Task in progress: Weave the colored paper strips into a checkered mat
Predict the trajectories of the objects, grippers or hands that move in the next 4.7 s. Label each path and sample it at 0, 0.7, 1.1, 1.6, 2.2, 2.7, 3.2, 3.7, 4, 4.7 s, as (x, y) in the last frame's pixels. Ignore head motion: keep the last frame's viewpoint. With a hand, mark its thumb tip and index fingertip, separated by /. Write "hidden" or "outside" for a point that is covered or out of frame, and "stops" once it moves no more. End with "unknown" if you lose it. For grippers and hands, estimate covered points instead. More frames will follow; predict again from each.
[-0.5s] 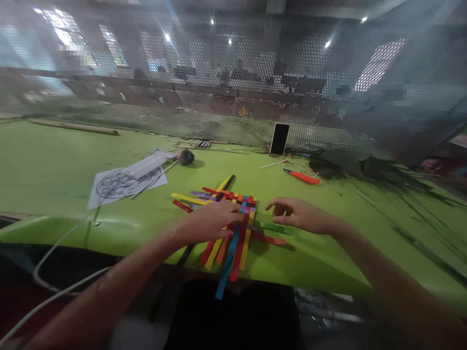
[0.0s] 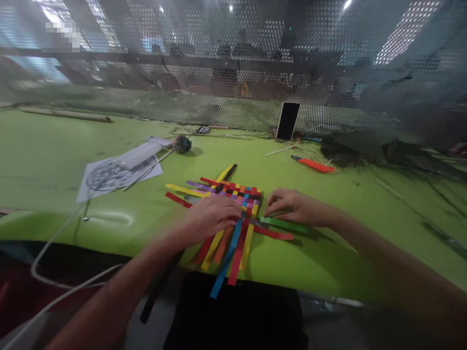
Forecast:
left hand: (236, 222)/(242, 220) (234, 222)/(241, 221) (234, 220)/(239, 217) (231, 222)/(239, 219) (236, 229)/(251, 223) stops
right hand: (273, 216)/(263, 218) (249, 211)/(252, 212) (245, 212)/(248, 209) (245, 212)/(248, 209) (271, 212)/(251, 212) (270, 217)/(253, 220) (275, 208)/(254, 206) (269, 201)/(255, 204) (257, 196)/(251, 200) (261, 236)/(248, 228)

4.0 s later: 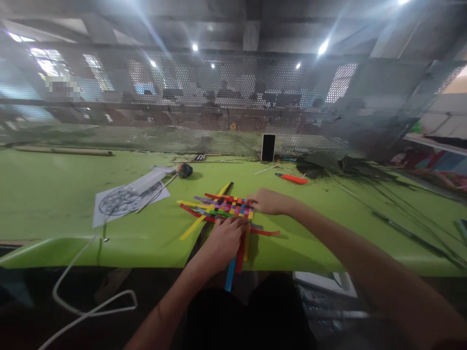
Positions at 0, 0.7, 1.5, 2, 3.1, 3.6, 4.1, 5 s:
right hand: (253, 204)/(248, 209) (259, 235)/(249, 231) (264, 231)/(250, 225) (247, 217)/(242, 218) (245, 209)/(242, 210) (247, 209)/(244, 211) (249, 214)/(242, 217) (249, 215)/(243, 218)

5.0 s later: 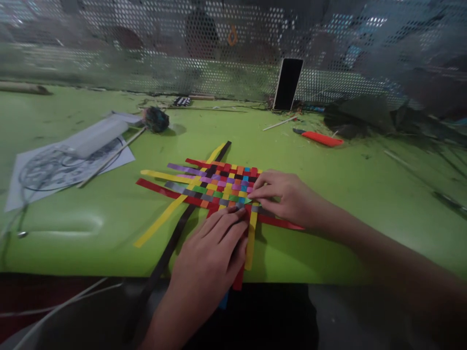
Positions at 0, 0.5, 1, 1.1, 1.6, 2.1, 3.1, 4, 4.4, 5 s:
right hand: (258, 198)/(247, 201) (247, 199)/(249, 203) (249, 201)/(248, 205) (251, 201)/(247, 204) (250, 200)/(245, 202) (249, 200)/(244, 204) (246, 202)/(244, 208) stops

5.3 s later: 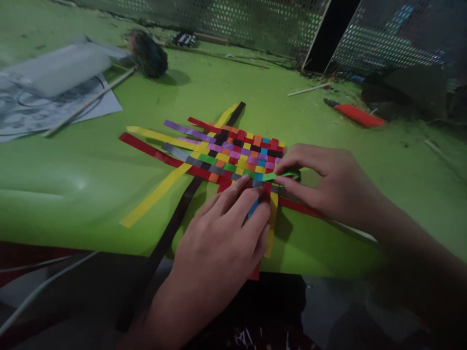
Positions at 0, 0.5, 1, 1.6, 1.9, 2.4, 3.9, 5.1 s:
left hand: (266, 219)/(269, 207) (263, 221)/(269, 212) (245, 176)/(251, 171) (246, 178)/(252, 172) (243, 177)/(251, 173) (247, 179)/(251, 179) (244, 175)/(248, 177) (245, 165)/(243, 172)
right hand: (276, 179)/(271, 180) (268, 182)/(270, 188) (267, 180)/(265, 186) (269, 183)/(271, 188) (265, 179)/(263, 183) (269, 183)/(269, 187) (274, 180)/(268, 183) (267, 179)/(262, 182)

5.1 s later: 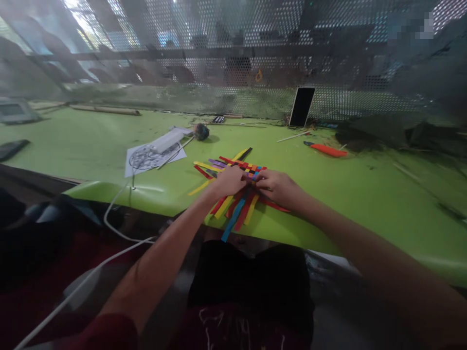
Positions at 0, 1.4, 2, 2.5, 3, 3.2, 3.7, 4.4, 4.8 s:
left hand: (245, 182)/(244, 186) (244, 190)/(251, 190) (248, 196)/(249, 199) (248, 196)/(252, 197) (249, 194)/(252, 197) (233, 183)/(237, 184) (239, 190)/(241, 194) (237, 190)/(241, 193) (242, 190)/(242, 194)
right hand: (256, 187)/(255, 192) (270, 187)/(259, 195) (268, 188)/(263, 196) (264, 189)/(262, 194) (260, 191)/(259, 193) stops

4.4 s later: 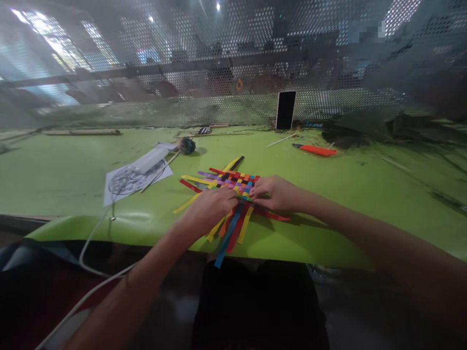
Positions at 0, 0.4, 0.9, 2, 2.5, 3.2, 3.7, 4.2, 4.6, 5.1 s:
left hand: (230, 204)/(234, 207) (234, 204)/(235, 208) (234, 202)/(237, 203) (229, 210)/(234, 203) (228, 215)/(233, 204) (248, 222)/(252, 217) (257, 222)/(256, 214) (262, 223)/(261, 206) (263, 222)/(260, 207) (266, 223)/(260, 206)
right hand: (253, 201)/(254, 205) (253, 204)/(254, 207) (254, 204)/(251, 207) (257, 201)/(248, 203) (254, 198)/(249, 202) (256, 200)/(256, 199) (258, 202)/(258, 196) (234, 193)/(234, 192) (230, 195)/(235, 194) (237, 192)/(238, 188)

